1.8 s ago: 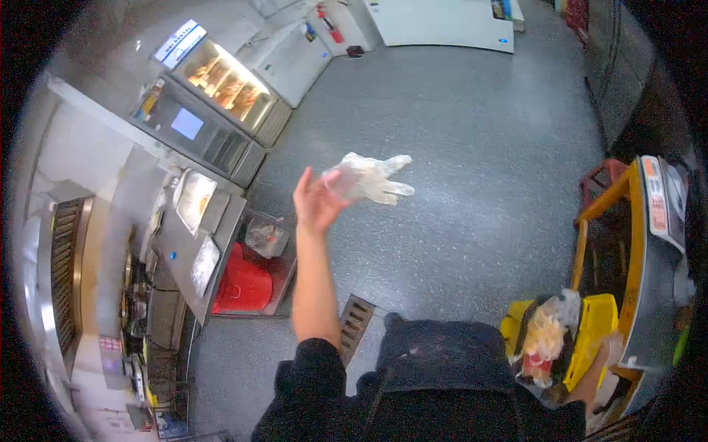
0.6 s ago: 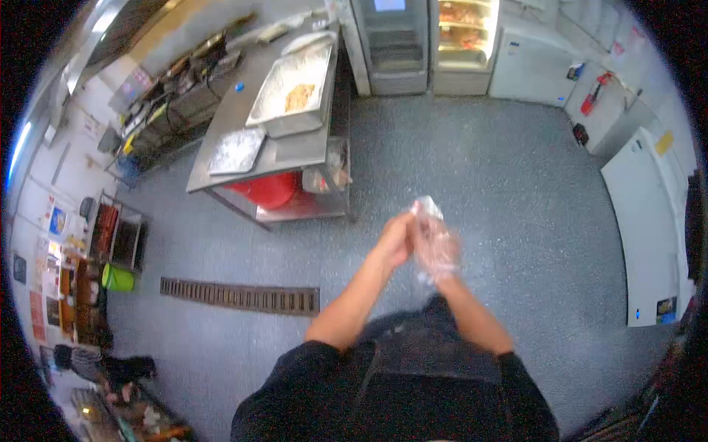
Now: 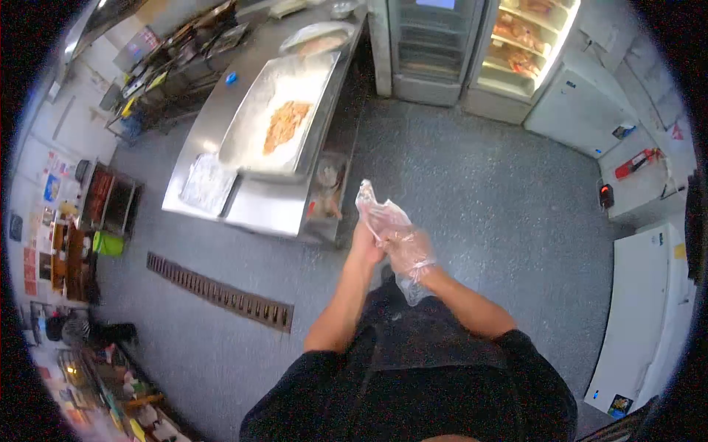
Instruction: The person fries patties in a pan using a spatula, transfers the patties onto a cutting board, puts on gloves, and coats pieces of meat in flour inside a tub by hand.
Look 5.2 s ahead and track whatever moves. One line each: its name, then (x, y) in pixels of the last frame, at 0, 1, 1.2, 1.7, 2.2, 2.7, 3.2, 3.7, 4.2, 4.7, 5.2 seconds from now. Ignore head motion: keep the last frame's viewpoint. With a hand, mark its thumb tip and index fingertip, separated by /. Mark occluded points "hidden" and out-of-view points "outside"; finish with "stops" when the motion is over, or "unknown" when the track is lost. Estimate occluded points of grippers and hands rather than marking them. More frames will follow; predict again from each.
wire mesh strainer with red handle: (327, 182) (327, 182) (327, 182) (327, 171) (365, 114) (295, 76) (187, 177) (204, 176) stops
pile of marinated meat pieces: (285, 125) (285, 125) (285, 125) (285, 125) (285, 125) (285, 125) (280, 127) (281, 123) (296, 130) (309, 124) (283, 123)
left hand: (363, 202)/(388, 206) (369, 160)/(370, 159) (341, 192)/(341, 192) (333, 194)/(326, 196) (381, 137)/(384, 139) (326, 92)/(330, 96) (211, 181)/(216, 184) (227, 190)/(226, 199) (265, 126)/(263, 134) (284, 139)/(281, 137) (270, 114)/(267, 119)
right hand: (385, 239)/(386, 237) (427, 127)/(426, 130) (454, 147)/(454, 148) (455, 134)/(455, 131) (471, 93)/(469, 87) (368, 51)/(367, 50) (284, 125)/(261, 118) (277, 97)/(271, 101) (271, 111)/(269, 114) (297, 97)/(296, 104) (289, 104)/(284, 106)

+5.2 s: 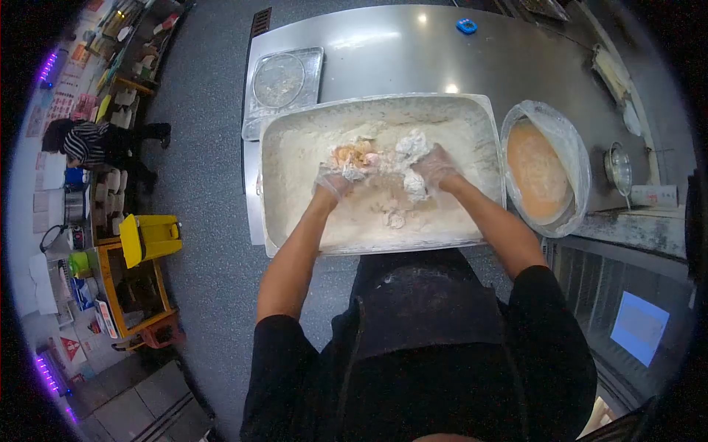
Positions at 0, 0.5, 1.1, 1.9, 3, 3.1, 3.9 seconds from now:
pile of marinated meat pieces: (382, 169) (395, 186) (403, 201) (396, 180) (391, 180) (385, 167) (390, 165)
left hand: (365, 164)/(365, 154) (357, 161)/(359, 146) (379, 193)/(383, 181) (389, 178)/(385, 156) (386, 186)/(392, 175) (380, 169)/(381, 152) (389, 185)/(383, 155)
right hand: (411, 171)/(408, 161) (403, 145)/(405, 135) (417, 193)/(402, 176) (408, 166)/(404, 149) (393, 186)/(392, 178) (387, 177)/(393, 163) (398, 160)/(401, 155)

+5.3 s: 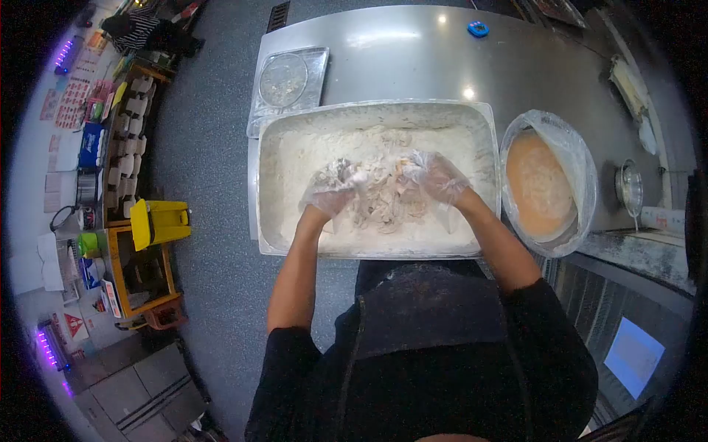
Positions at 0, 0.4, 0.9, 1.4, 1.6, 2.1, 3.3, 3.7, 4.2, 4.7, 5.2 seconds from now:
pile of marinated meat pieces: (383, 190) (374, 190) (370, 191) (372, 198) (380, 201) (380, 210) (365, 164) (349, 172) (358, 184) (365, 187) (367, 175)
left hand: (356, 185)/(359, 168) (358, 193)/(366, 179) (341, 189)/(351, 172) (348, 178)/(360, 166) (350, 163)/(358, 149) (336, 195)/(346, 184) (347, 172)/(355, 149) (346, 165)/(355, 146) (337, 168)/(344, 150) (353, 186)/(360, 176) (349, 186)/(357, 176)
right hand: (403, 176)/(399, 169) (390, 185)/(390, 179) (416, 167)/(413, 152) (396, 175)/(397, 170) (398, 164)/(397, 157) (425, 201)/(424, 197) (390, 167)/(383, 150) (360, 173)/(362, 144) (379, 180)/(378, 169) (381, 177)/(384, 166) (381, 190)/(383, 176)

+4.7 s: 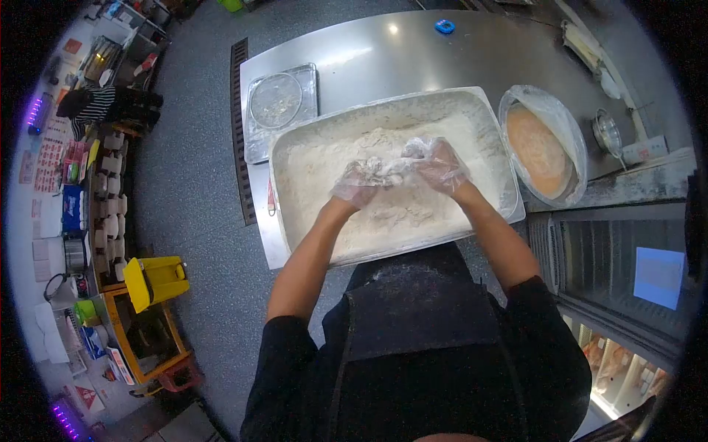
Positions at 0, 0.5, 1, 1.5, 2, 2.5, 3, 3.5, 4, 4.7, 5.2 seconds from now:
pile of marinated meat pieces: (395, 180) (387, 172) (391, 172) (395, 175) (399, 183) (398, 196) (404, 214) (404, 209) (392, 180) (395, 158) (392, 164)
left hand: (381, 182)/(384, 172) (377, 184)/(380, 174) (387, 180)/(390, 159) (388, 175)/(387, 161) (370, 174)/(370, 159) (371, 192)/(384, 178) (389, 180)/(385, 178) (375, 211)/(369, 192) (389, 189)/(390, 177) (387, 164)/(388, 144) (380, 160)/(385, 141)
right hand: (411, 165)/(410, 155) (401, 186)/(399, 173) (406, 177)/(401, 168) (410, 168)/(408, 160) (424, 153)/(426, 143) (422, 180)/(415, 173) (413, 180)/(409, 177) (447, 213)/(427, 191) (400, 167)/(395, 169) (414, 155)/(408, 148) (419, 154)/(417, 143)

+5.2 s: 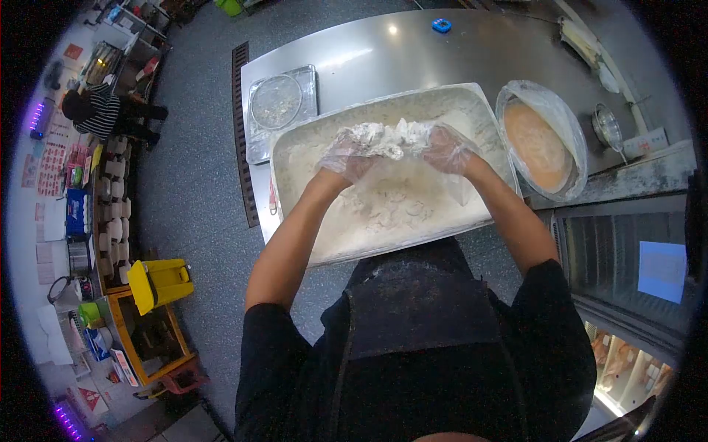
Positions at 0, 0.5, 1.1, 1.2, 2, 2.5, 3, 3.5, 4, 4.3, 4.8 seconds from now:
pile of marinated meat pieces: (391, 160) (387, 187) (396, 182) (396, 182) (395, 181) (399, 175) (396, 187) (408, 190) (403, 193) (395, 167) (385, 163)
left hand: (378, 157)/(382, 138) (376, 158)/(375, 143) (390, 156)/(391, 138) (396, 153)/(398, 137) (372, 143)/(369, 137) (394, 168)/(392, 162) (386, 153)/(374, 138) (358, 179)/(364, 172) (397, 190)/(399, 179) (394, 170)/(395, 156) (378, 156)/(377, 137)
right hand: (416, 150)/(415, 140) (427, 153)/(418, 138) (427, 152)/(412, 135) (423, 155)/(406, 137) (420, 163)/(414, 160) (413, 158)/(411, 150) (392, 151)/(392, 138) (442, 175)/(436, 166) (405, 176)/(402, 181) (409, 169)/(406, 163) (414, 165)/(408, 157)

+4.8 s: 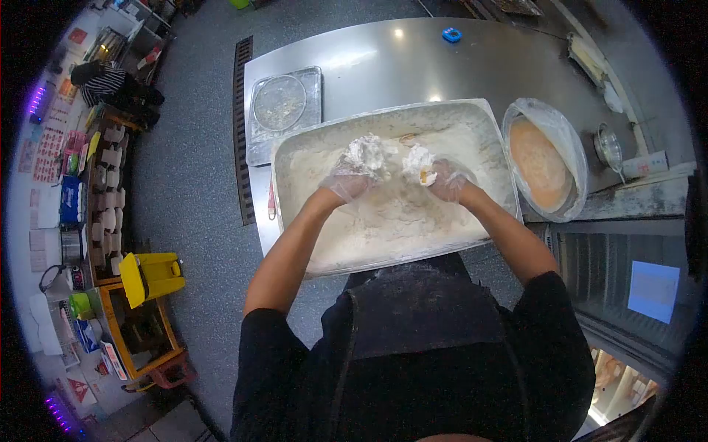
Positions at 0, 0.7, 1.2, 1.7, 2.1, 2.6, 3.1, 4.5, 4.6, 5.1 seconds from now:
pile of marinated meat pieces: (389, 177) (390, 180) (393, 191) (380, 205) (383, 204) (396, 195) (383, 199) (402, 221) stops
left hand: (383, 170)/(384, 150) (388, 167)/(382, 157) (367, 187)/(367, 183) (355, 206)/(354, 193) (362, 191)/(362, 183) (383, 196)/(386, 185) (377, 191)/(379, 183) (354, 200)/(363, 188) (337, 206)/(342, 196) (403, 211)/(408, 209)
right hand: (419, 180)/(413, 171) (403, 176)/(392, 160) (420, 165)/(416, 152) (372, 167)/(384, 165) (411, 202)/(420, 198) (402, 203)/(403, 191) (393, 202)/(389, 192) (438, 198)/(434, 191) (455, 198)/(454, 192) (413, 209)/(406, 206)

